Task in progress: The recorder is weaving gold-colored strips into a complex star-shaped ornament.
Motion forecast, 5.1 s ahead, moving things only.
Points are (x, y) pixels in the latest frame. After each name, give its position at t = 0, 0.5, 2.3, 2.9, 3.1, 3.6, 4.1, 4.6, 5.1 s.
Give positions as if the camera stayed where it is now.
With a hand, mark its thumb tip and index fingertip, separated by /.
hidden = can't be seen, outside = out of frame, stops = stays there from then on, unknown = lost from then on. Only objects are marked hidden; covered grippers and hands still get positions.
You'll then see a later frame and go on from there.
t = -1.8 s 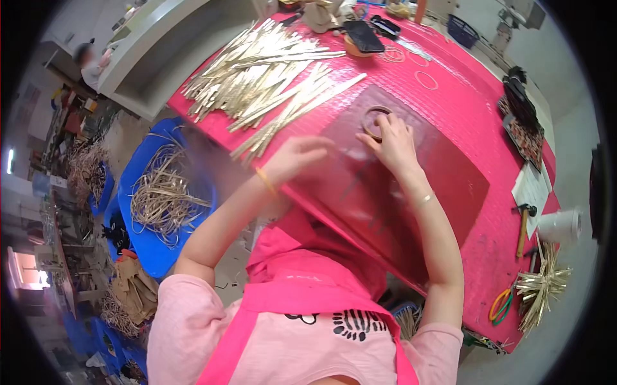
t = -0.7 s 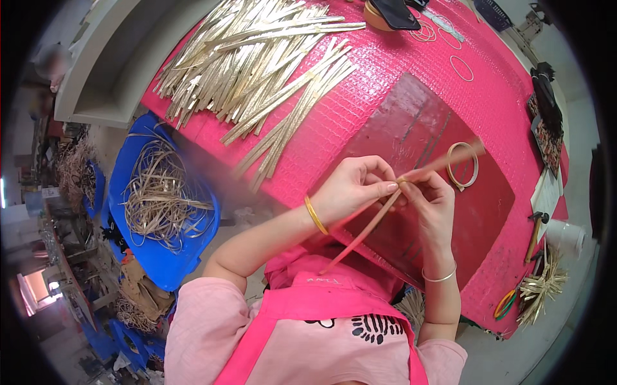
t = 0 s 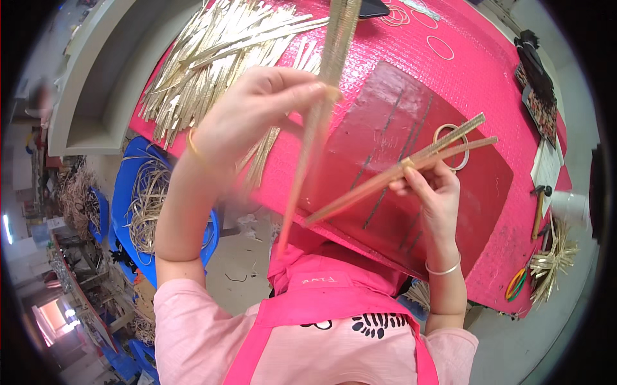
gold strip woven ornament: (409, 165) (406, 166) (409, 136) (403, 149) (403, 151) (398, 155) (399, 149) (405, 129) (410, 144)
left hand: (331, 92)/(335, 101) (393, 159)/(391, 155) (400, 136)/(392, 148) (390, 169)/(387, 156) (385, 161)/(376, 161) (369, 162)/(370, 162) (382, 173)/(383, 168) (393, 142)/(390, 143) (398, 162)/(393, 165)
right hand: (411, 169)/(405, 163) (416, 166)/(408, 164) (408, 153)/(411, 152) (406, 162)/(403, 158) (402, 161)/(398, 153) (391, 164)/(390, 152) (397, 164)/(395, 157) (407, 154)/(409, 149) (412, 158)/(406, 150)

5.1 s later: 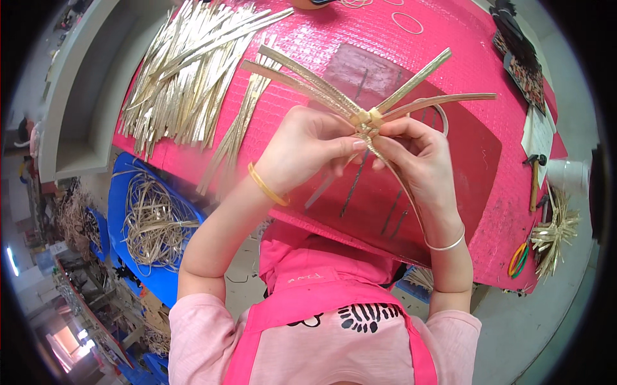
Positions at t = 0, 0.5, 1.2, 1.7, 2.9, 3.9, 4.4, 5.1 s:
gold strip woven ornament: (367, 121) (393, 144) (381, 150) (398, 154) (412, 152) (389, 141) (396, 132) (392, 147)
left hand: (363, 143)/(361, 147) (387, 162)/(384, 163) (381, 162)/(378, 160) (399, 168)/(395, 165) (399, 165)/(397, 158) (376, 154)/(369, 150) (384, 130)/(382, 125) (375, 151)/(377, 142)
right hand: (380, 138)/(373, 130) (406, 137)/(388, 135) (549, 166)/(547, 157) (540, 168)/(540, 156) (412, 171)/(407, 167) (393, 159)/(397, 150) (409, 144)/(401, 132) (387, 141)/(386, 131)

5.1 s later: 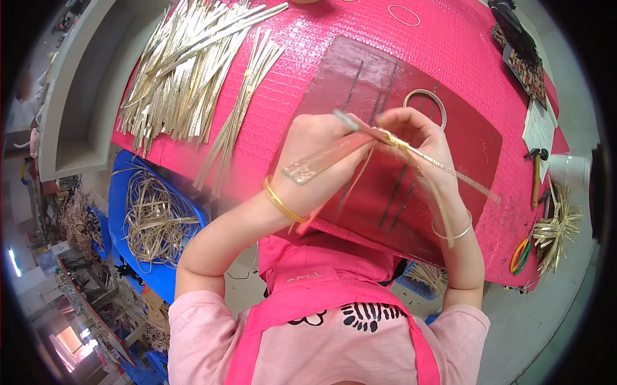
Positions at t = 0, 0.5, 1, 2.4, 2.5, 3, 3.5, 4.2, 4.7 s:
roll of tape: (424, 111) (424, 111) (424, 111) (424, 111) (424, 111) (431, 133) (443, 163) (432, 179) (429, 187)
gold strip woven ornament: (386, 138) (384, 125) (362, 123) (375, 120) (368, 120) (394, 142) (385, 150) (383, 123) (373, 125)
left hand: (368, 142)/(370, 132) (362, 147)/(368, 134) (356, 133)/(351, 127) (371, 147)/(374, 151) (365, 145)/(370, 145) (381, 166)/(391, 164) (375, 173)/(384, 172) (372, 149)/(382, 142) (365, 148)/(379, 139)
right hand: (380, 131)/(380, 121) (386, 145)/(379, 146) (374, 134)/(381, 131) (384, 141)/(383, 147) (398, 126)/(399, 134) (439, 132)/(443, 121) (420, 148)/(428, 133) (385, 147)/(383, 161) (387, 162)/(381, 158)

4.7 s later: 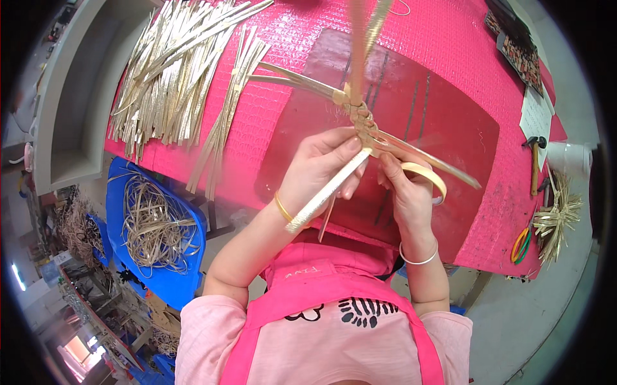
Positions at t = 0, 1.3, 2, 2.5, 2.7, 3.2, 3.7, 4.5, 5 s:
roll of tape: (424, 181) (407, 178) (435, 192) (428, 170) (439, 195) (411, 168) (407, 173) (402, 189) (407, 179)
gold strip woven ornament: (362, 119) (362, 143) (353, 112) (373, 116) (370, 112) (358, 120) (360, 118) (351, 133) (363, 135)
left hand: (356, 144)/(369, 134) (350, 155)/(355, 147) (351, 133)/(349, 134) (360, 135)/(370, 130) (359, 132)/(371, 133) (354, 141)/(362, 134) (347, 135)/(361, 133) (347, 154)/(356, 149) (342, 155)/(343, 142)
right hand: (379, 157)/(373, 153) (363, 154)/(367, 157) (373, 166)/(400, 139) (387, 141)/(389, 139) (419, 162)/(414, 156) (368, 143)/(377, 105) (362, 141)/(387, 123) (365, 160)/(370, 154) (355, 154)/(361, 155)

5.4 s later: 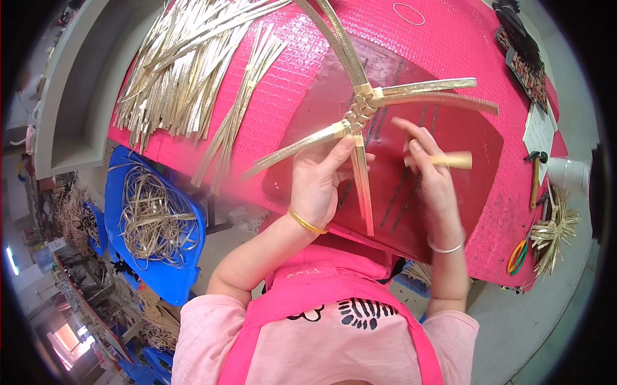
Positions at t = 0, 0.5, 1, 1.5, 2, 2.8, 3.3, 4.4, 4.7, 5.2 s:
roll of tape: (443, 161) (437, 137) stops
gold strip woven ornament: (360, 114) (404, 126) (387, 146) (474, 122) (512, 121) stops
gold strip woven ornament: hidden hidden hidden hidden (242, 77) (293, 108) (324, 113) (344, 105) (336, 101) (337, 88)
left hand: (349, 139)/(355, 132) (387, 220)/(389, 200) (376, 172)/(374, 184) (357, 135)/(356, 132) (245, 73)/(241, 71) (277, 110)/(284, 96) (316, 112)/(314, 105) (336, 115)/(334, 102) (327, 111)/(318, 111) (331, 86)/(333, 100)
right hand: (412, 144)/(400, 131) (395, 134)/(388, 139) (394, 156)/(381, 173) (481, 130)/(472, 128) (335, 105)/(339, 107) (316, 104)/(311, 99) (344, 120)/(335, 112) (361, 113)/(356, 103) (345, 114)/(340, 108) (343, 108)/(344, 100)

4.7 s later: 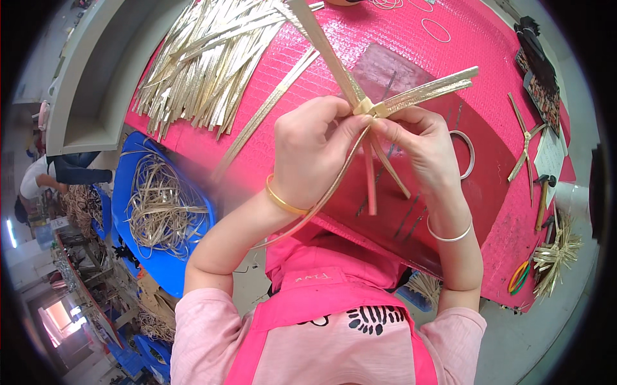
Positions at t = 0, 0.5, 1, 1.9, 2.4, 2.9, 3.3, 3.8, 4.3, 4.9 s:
gold strip woven ornament: (370, 111) (372, 99) (382, 118) (393, 120) (391, 119) (387, 106) (395, 108) (406, 138) (405, 133) (391, 124)
left hand: (361, 119)/(353, 119) (368, 96)/(367, 110) (369, 130)/(367, 120) (367, 135)/(369, 122) (372, 141)/(374, 133) (374, 117)/(376, 116) (386, 101)/(384, 101) (397, 153)/(395, 151) (381, 143)/(382, 131) (380, 143)/(376, 138)
right hand: (378, 124)/(372, 118) (377, 119)/(377, 111) (389, 129)/(390, 124) (399, 136)/(389, 131) (394, 132)/(390, 132) (390, 124)/(395, 120) (408, 123)/(407, 111) (419, 115)/(399, 127) (403, 153)/(397, 150) (412, 121)/(397, 117)

